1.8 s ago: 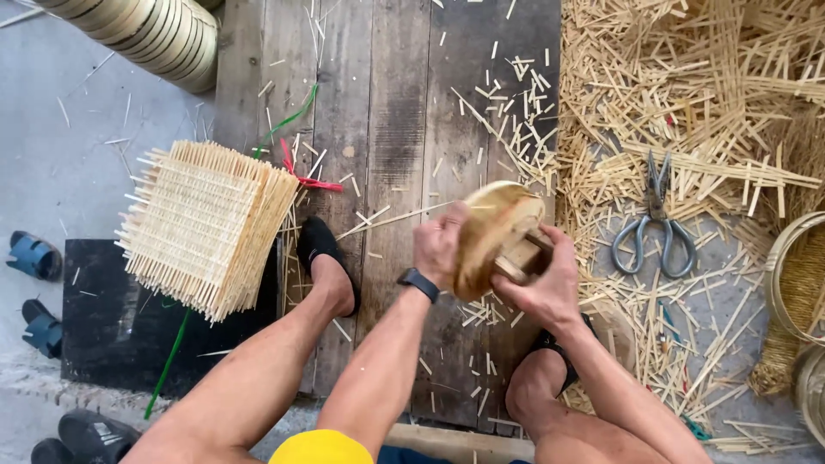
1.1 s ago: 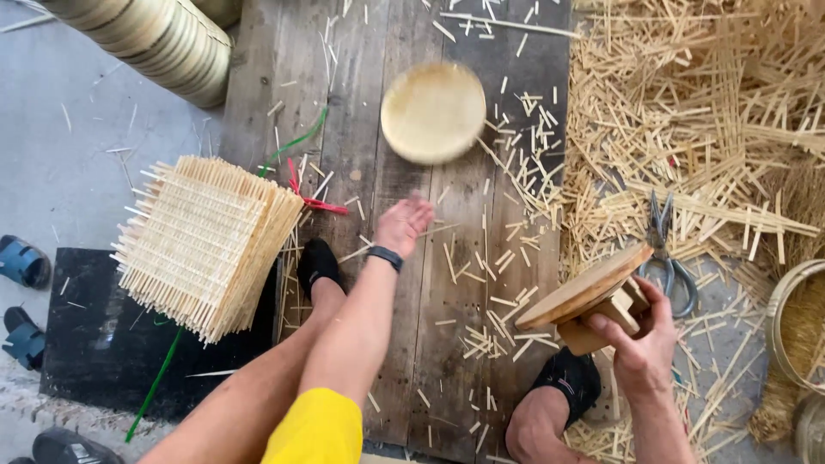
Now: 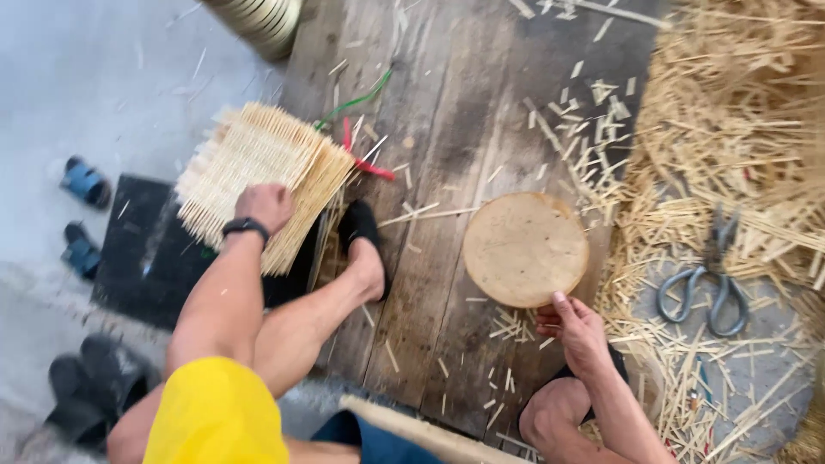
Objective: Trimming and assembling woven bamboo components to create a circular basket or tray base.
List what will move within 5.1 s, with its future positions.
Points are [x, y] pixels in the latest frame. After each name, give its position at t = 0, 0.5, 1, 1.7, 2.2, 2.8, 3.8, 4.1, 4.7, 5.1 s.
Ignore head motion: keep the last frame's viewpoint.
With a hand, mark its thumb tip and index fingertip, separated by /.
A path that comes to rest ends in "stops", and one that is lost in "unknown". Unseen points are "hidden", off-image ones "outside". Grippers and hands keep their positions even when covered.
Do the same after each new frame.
woven bamboo mat: [251, 174] [292, 173] [287, 170] [537, 249] [538, 252] [548, 247] stops
thin bamboo hoop: hidden hidden hidden hidden hidden outside [598, 267] [592, 189] [555, 224] [542, 245]
left hand: [289, 194]/[284, 199] [334, 223]/[295, 179] [301, 194]/[288, 172] [498, 304]/[504, 270] [469, 245]/[469, 236] [430, 209]/[412, 193] [516, 180]/[517, 203] [486, 188]/[497, 204] [478, 181]/[492, 180] [483, 231]/[482, 222]
right hand: [560, 295]/[547, 303] [564, 297]/[549, 306] [569, 296]/[555, 305] [580, 279]/[586, 270] [657, 283]/[678, 279] outside [755, 197]/[725, 228] [719, 214]/[670, 227] [625, 243]/[635, 237] [605, 260]/[613, 258]

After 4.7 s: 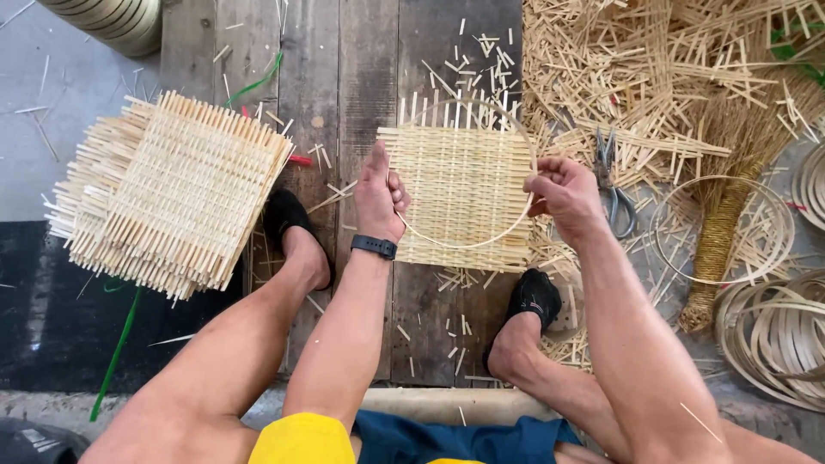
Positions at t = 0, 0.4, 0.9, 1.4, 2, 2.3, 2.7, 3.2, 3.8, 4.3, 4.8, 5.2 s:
round wooden mold with block base: hidden hidden hidden hidden hidden hidden hidden hidden hidden hidden [492, 179] [453, 189]
woven bamboo mat: [458, 193] [458, 193] [458, 193] [458, 193] [459, 204] [473, 198] [461, 208] [452, 210] [456, 209] [452, 211] [497, 154] [462, 148]
thin bamboo hoop: [460, 174] [453, 200] [454, 208] [458, 207] [461, 219] [468, 208] [462, 213] [452, 212] [455, 211] [452, 213] [496, 154] [454, 192]
left hand: [379, 149]/[392, 145] [396, 200]/[392, 192] [398, 211]/[394, 202] [402, 209]/[396, 203] [455, 176]/[451, 164] [456, 156]/[452, 155] [456, 153]/[454, 156] [444, 152]/[444, 158] [439, 147]/[421, 140] [405, 179]/[407, 186] [471, 166]/[473, 145] [436, 217]/[413, 197]
right hand: [521, 176]/[528, 170] [508, 199]/[514, 195] [512, 201]/[518, 198] [513, 201]/[521, 197] [418, 284]/[421, 219] [429, 261]/[430, 222] [472, 160]/[467, 160] [476, 164]/[471, 162] [450, 125]/[437, 147] [409, 156]/[434, 159] [656, 224]/[665, 229] [577, 221]/[611, 204]

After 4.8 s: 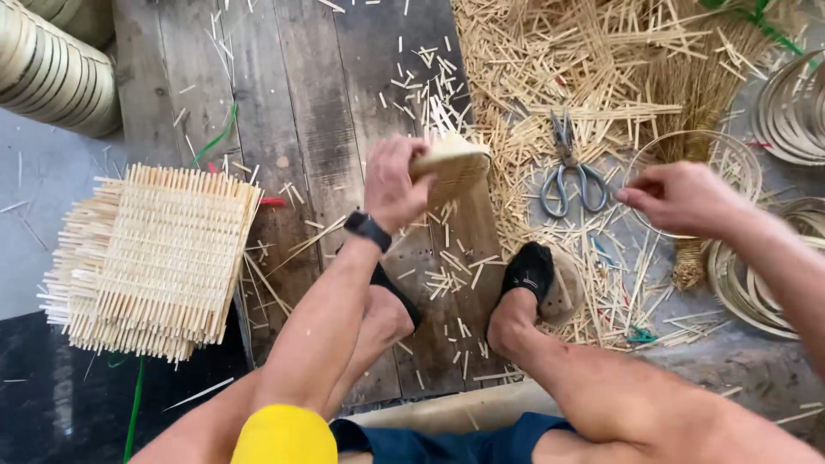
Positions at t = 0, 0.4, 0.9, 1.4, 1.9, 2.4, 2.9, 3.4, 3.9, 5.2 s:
round wooden mold with block base: [451, 180] [423, 193] [444, 183] [437, 205] [433, 201] [458, 202] [460, 199] [461, 208] [456, 198] [455, 206]
woven bamboo mat: [449, 157] [423, 153] [447, 194] [442, 209] [434, 209] [456, 209] stops
thin bamboo hoop: [449, 157] [425, 196] [442, 185] [437, 205] [432, 203] [457, 204] [458, 200] [460, 208] [454, 199] [453, 207]
large metal scissors: [570, 166] [569, 159] [571, 179] [519, 183] [499, 187] [530, 214] [531, 188] [517, 187] [514, 183] [520, 193]
left hand: [428, 173]/[424, 153] [411, 224]/[385, 208] [461, 208]/[435, 146] [442, 226]/[448, 163] [456, 216]/[433, 177] [486, 211]/[460, 185] [479, 220]/[472, 191] [463, 234]/[473, 208] [471, 219]/[423, 173] [480, 214]/[452, 186]
right hand: [618, 200]/[631, 201] [556, 201]/[587, 180] [551, 211]/[559, 209] [510, 215]/[516, 211] [496, 225]/[504, 226] [541, 228]/[553, 229] [536, 204]/[565, 195] [528, 200]/[548, 187] [531, 193]/[544, 177] [543, 201]/[550, 204]

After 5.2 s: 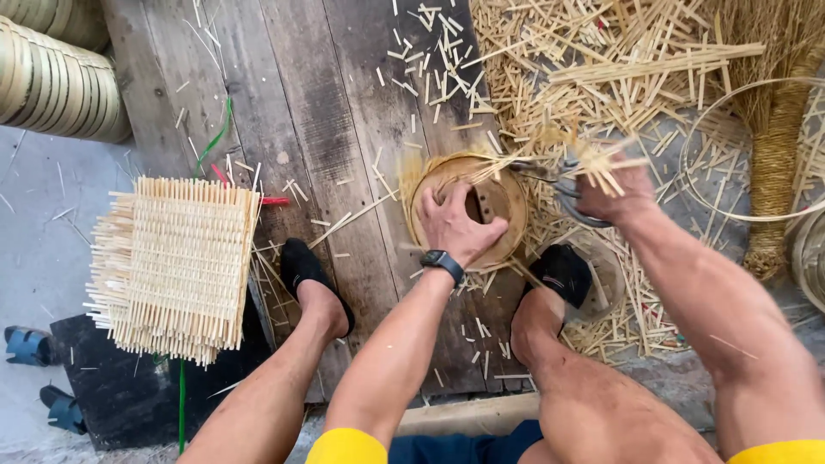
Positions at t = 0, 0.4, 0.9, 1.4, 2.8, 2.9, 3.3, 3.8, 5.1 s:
round wooden mold with block base: [469, 209] [467, 208] [464, 210] [462, 211] [470, 223] [468, 219] [473, 228] [470, 233] [487, 215]
woven bamboo mat: [467, 209] [466, 208] [463, 210] [461, 213] [470, 226] [468, 221] [473, 228] [471, 231] [488, 218]
thin bamboo hoop: [468, 210] [466, 210] [463, 212] [461, 213] [470, 226] [468, 221] [473, 228] [471, 231] [488, 218]
large metal scissors: [557, 178] [565, 175] [549, 180] [556, 181] [498, 170] [481, 160] [610, 173] [658, 98] [584, 155]
woven bamboo offcut strip: hidden [471, 114] [406, 103] [406, 103] [406, 103] [406, 103] hidden hidden hidden
left hand: [498, 217]/[467, 184] [492, 235]/[479, 190] [494, 232]/[456, 164] [480, 244]/[481, 179] [467, 262]/[503, 221] [470, 261]/[501, 220] [460, 184]/[450, 156] [455, 193]/[446, 179] [432, 222]/[428, 222]
right hand: [588, 184]/[599, 186] [587, 185]/[602, 188] [579, 189]/[593, 186] [562, 191]/[593, 174] [527, 181]/[549, 172] [513, 160]/[534, 153] [596, 191]/[621, 191] [628, 128]/[663, 134] [539, 224]/[536, 224]

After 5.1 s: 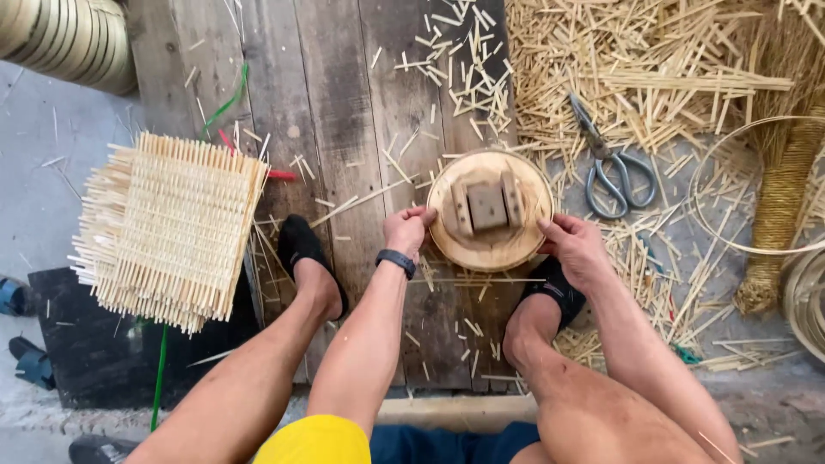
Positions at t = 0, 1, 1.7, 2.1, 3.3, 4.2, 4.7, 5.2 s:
round wooden mold with block base: [489, 209] [490, 212] [548, 218] [506, 218] [455, 178] hidden hidden hidden
woven bamboo mat: [490, 211] [490, 176] [425, 199] outside hidden hidden hidden outside
woven bamboo mat: [187, 226] [187, 226] [187, 226] [187, 226] [163, 220] [444, 192] [452, 190] [450, 190]
thin bamboo hoop: [490, 211] [490, 176] [425, 199] outside hidden hidden hidden outside
left hand: [433, 211]/[429, 210] [457, 193]/[462, 177] [380, 216]/[384, 217] [458, 208]/[472, 231] [226, 242]/[196, 227] [406, 212]/[375, 183] [394, 203]/[388, 191] [333, 181]/[287, 171]
right hand: [540, 221]/[537, 222] [476, 223]/[514, 187] [566, 243]/[576, 190] [528, 234]/[525, 190] [531, 203]/[518, 206] [512, 195]/[515, 178] [605, 174]/[620, 165] [801, 207]/[800, 212]

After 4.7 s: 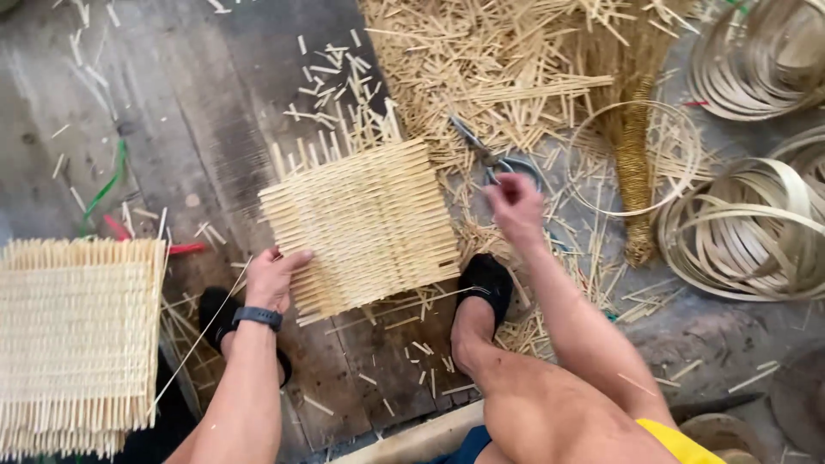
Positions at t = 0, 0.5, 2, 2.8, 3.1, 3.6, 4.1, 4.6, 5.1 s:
woven bamboo mat: [360, 228] [358, 228] [358, 228] [358, 228] [358, 228] [358, 228] [354, 213] [368, 204] [368, 214]
thin bamboo hoop: hidden [663, 145] [371, 244] [368, 223] [371, 219] [377, 219] [372, 221] [378, 218] [378, 216]
left hand: [307, 254]/[299, 244] [237, 245]/[182, 245] [262, 182]/[266, 210] [309, 235]/[304, 235] [313, 231]/[308, 234] [318, 231]/[313, 233] [334, 181]/[326, 171] [348, 160]/[351, 159] [347, 158]/[350, 166]
right hand: [486, 188]/[496, 178] [624, 186]/[624, 189] [408, 144]/[427, 181] [421, 197]/[427, 191] [424, 196]/[430, 190] [429, 194]/[436, 191] [353, 290]/[347, 230] [357, 258]/[348, 222] [369, 152]/[370, 158]

